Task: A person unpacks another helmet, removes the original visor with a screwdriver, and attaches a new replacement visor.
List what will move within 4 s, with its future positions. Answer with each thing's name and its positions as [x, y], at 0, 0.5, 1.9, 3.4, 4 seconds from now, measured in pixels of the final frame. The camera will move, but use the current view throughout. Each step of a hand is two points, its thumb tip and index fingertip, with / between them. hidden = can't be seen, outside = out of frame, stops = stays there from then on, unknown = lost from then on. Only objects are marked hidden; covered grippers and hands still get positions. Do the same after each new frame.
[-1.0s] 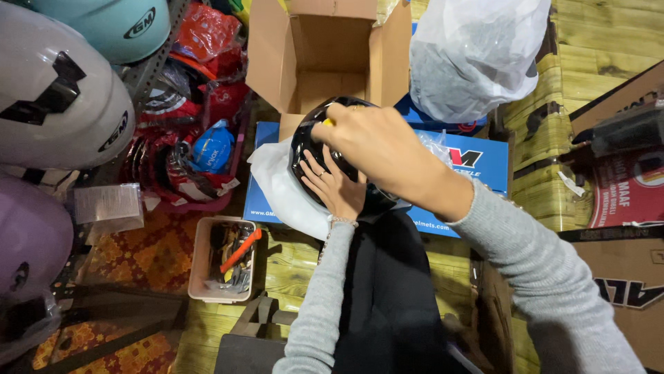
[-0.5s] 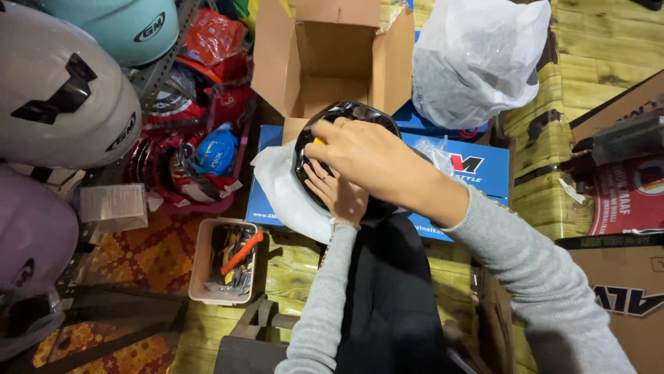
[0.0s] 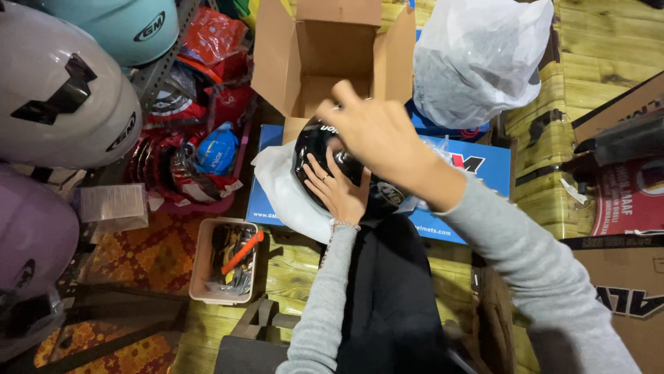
yellow-handled screwdriver: [337, 108] hidden hidden [324, 135] [319, 130]
right hand: [333, 153]/[333, 122] [312, 122]/[349, 130] [321, 126]/[355, 116] [333, 160]/[324, 153] [315, 154]/[332, 131]

